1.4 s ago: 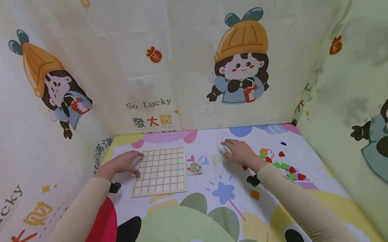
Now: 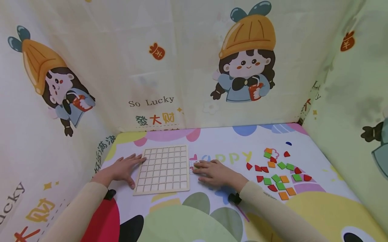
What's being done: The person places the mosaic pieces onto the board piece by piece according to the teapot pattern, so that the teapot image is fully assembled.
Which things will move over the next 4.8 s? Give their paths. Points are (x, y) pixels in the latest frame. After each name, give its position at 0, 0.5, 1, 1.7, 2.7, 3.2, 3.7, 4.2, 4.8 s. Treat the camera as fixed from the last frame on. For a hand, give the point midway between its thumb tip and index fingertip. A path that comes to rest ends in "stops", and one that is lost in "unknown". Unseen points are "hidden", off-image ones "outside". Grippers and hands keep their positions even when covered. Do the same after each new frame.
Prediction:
wooden grid board: (162, 169) (164, 169) (172, 168) (185, 167) (201, 166) stops
teapot pattern card: (194, 167) (195, 166) (202, 167) (215, 167) (233, 166) stops
left hand: (139, 174) (141, 174) (149, 172) (161, 170) (177, 169) stops
right hand: (195, 177) (197, 177) (205, 176) (217, 176) (233, 176) (234, 174) (254, 159) (277, 147) (290, 144)

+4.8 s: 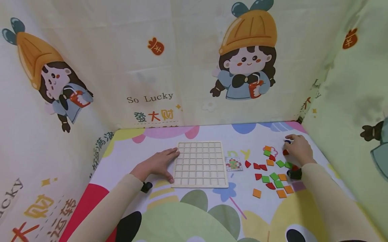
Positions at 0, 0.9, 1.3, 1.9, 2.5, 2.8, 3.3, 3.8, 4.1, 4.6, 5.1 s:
blue semicircle piece: (287, 141) (286, 141) (284, 142) (281, 141) (262, 135) (252, 134) (233, 137) (224, 140) (219, 141) (212, 140) (206, 141)
right hand: (289, 142) (289, 144) (287, 145) (283, 143) (263, 137) (253, 136) (233, 138) (224, 142) (220, 142) (213, 142) (207, 142)

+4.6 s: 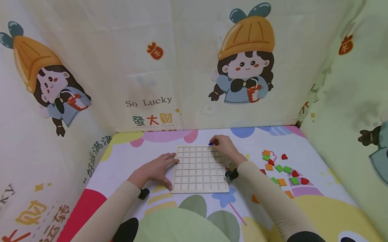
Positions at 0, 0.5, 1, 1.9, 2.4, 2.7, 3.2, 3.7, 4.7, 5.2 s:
blue semicircle piece: (210, 144) (204, 145) (200, 147) (197, 149) stops
right hand: (212, 145) (205, 146) (200, 148) (198, 149) (197, 150) (198, 150) (199, 149) (203, 146) (225, 151) (240, 161)

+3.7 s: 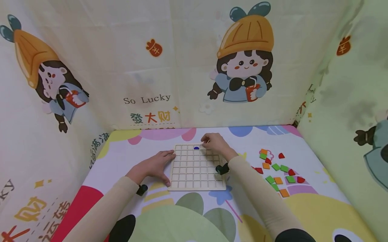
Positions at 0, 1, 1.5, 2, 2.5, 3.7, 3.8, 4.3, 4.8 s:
red quarter-circle piece: (244, 167) (244, 167) (244, 167) (244, 167) (244, 168) (238, 164) (237, 163) (229, 159) (220, 155)
right hand: (202, 144) (223, 150) (238, 159) (244, 169) (244, 171) (239, 167) (237, 166) (229, 162) (220, 158)

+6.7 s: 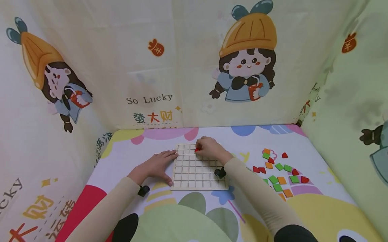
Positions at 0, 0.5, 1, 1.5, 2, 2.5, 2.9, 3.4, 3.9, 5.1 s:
right hand: (196, 152) (191, 153) (192, 154) (192, 154) (204, 148) (223, 148) (239, 156) (263, 167) (268, 170) (265, 166)

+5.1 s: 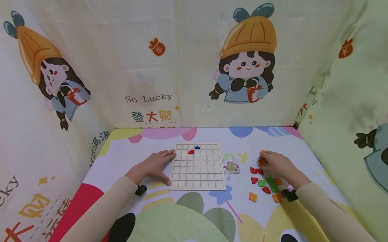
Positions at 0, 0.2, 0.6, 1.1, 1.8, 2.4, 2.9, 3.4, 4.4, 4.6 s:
orange square piece: (262, 162) (259, 161) (251, 157) (242, 155) (232, 155) (221, 151) (211, 150) (203, 151) (198, 151) (198, 151)
right hand: (263, 167) (259, 165) (251, 162) (241, 159) (232, 157) (222, 154) (211, 152) (202, 152) (196, 155) (197, 155)

